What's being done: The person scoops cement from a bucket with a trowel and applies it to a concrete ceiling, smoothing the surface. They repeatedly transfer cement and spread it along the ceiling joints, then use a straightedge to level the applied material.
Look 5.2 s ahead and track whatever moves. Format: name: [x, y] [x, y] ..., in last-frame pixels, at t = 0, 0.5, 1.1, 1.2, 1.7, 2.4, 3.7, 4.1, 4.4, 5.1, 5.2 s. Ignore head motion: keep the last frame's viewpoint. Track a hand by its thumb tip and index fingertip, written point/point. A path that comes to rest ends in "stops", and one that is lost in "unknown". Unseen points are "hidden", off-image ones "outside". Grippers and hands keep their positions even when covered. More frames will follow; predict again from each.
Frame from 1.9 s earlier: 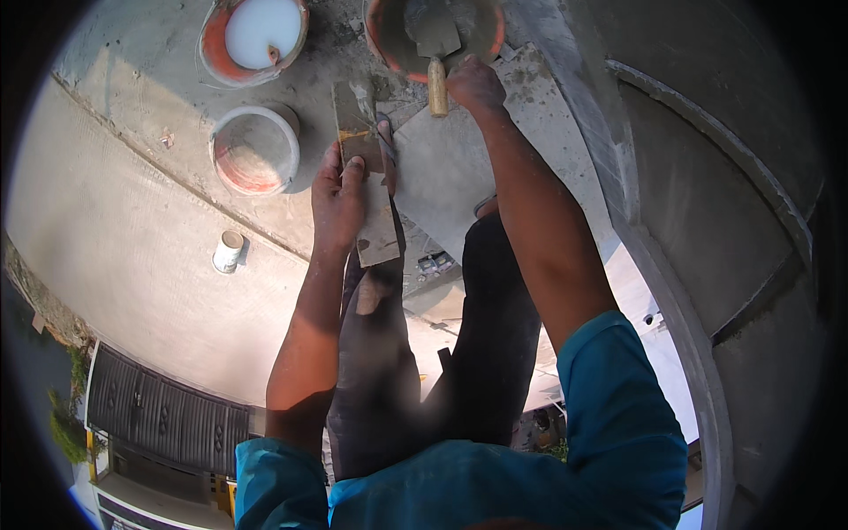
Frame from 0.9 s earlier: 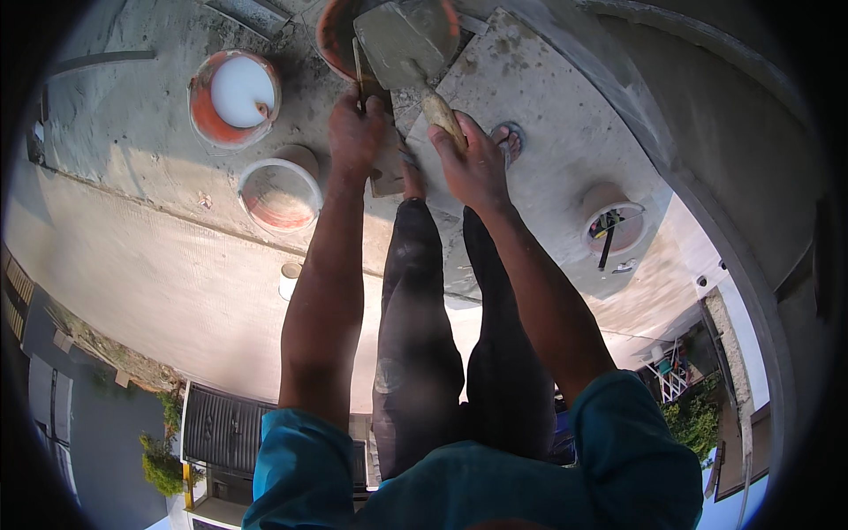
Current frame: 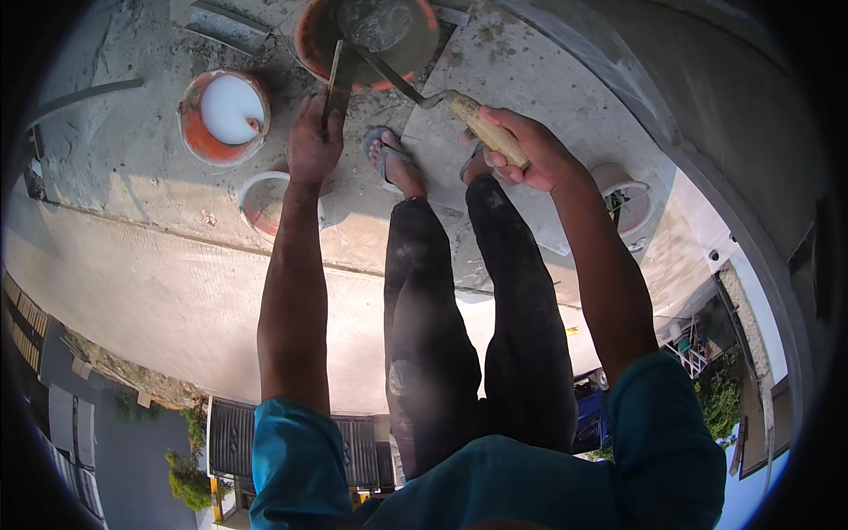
wooden-handled steel trowel: [427, 101] [401, 68] [423, 65] [425, 68] [430, 91] [409, 93] [402, 51] [430, 46] stops
flat worn straightedge board: [335, 106] [356, 90] [324, 93] [326, 93] [324, 102] [352, 109] [353, 123] [682, 317] hidden hidden hidden
left hand: [334, 112]/[327, 90] [360, 94]/[352, 76] [323, 106]/[319, 80] [323, 106]/[320, 80] [307, 89]/[308, 77] [331, 96]/[337, 86] [334, 131]/[325, 119] [675, 358]/[650, 329] unknown
right hand: [482, 110]/[464, 136] [407, 137]/[426, 106] [446, 124]/[472, 113] [448, 123]/[472, 111] [448, 153]/[471, 140] [428, 142]/[450, 129] [429, 82]/[448, 69] [738, 334]/[718, 303] unknown

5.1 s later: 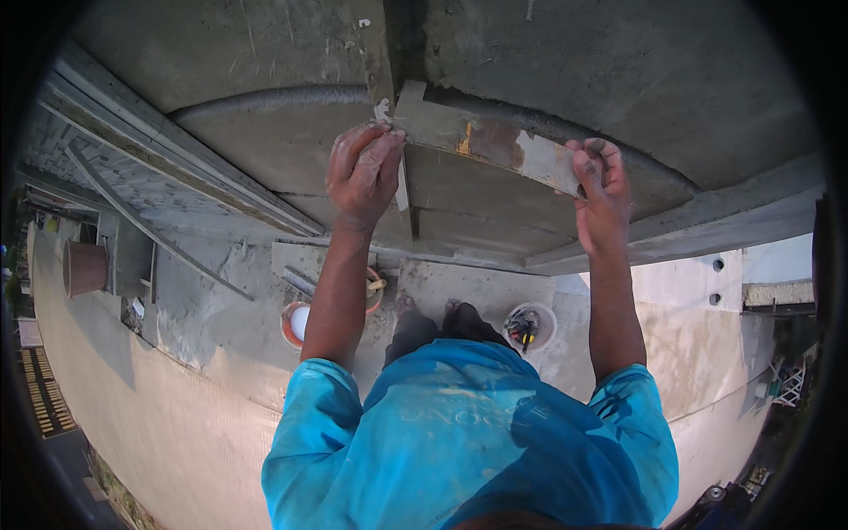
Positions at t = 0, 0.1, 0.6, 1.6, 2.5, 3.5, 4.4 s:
flat worn straightedge board: [493, 142] [501, 138] [495, 126] [496, 119] [500, 107] [504, 104] [514, 68]
left hand: [397, 138]/[399, 135] [398, 136]/[401, 132] [405, 124]/[405, 121] [406, 113]/[406, 113] [404, 98]/[404, 103] [401, 97]/[406, 98] [400, 61]/[402, 54]
right hand: [577, 158]/[585, 144] [567, 166]/[590, 145] [592, 172]/[580, 138] [586, 162]/[580, 136] [591, 153]/[588, 124] [601, 144]/[590, 120] [612, 120]/[614, 91]

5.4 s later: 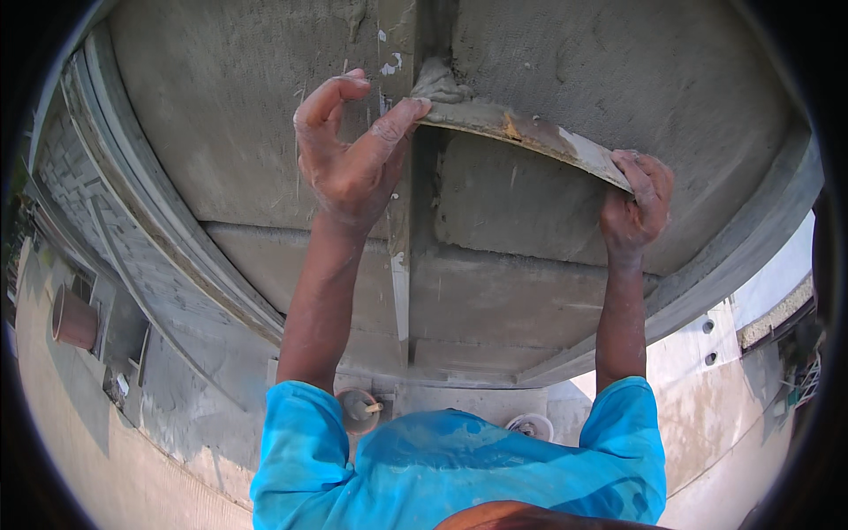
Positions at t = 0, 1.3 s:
flat worn straightedge board: [527, 132] [566, 8]
left hand: [411, 116]/[420, 104] outside
right hand: [617, 177]/[617, 156] [654, 79]/[658, 62]

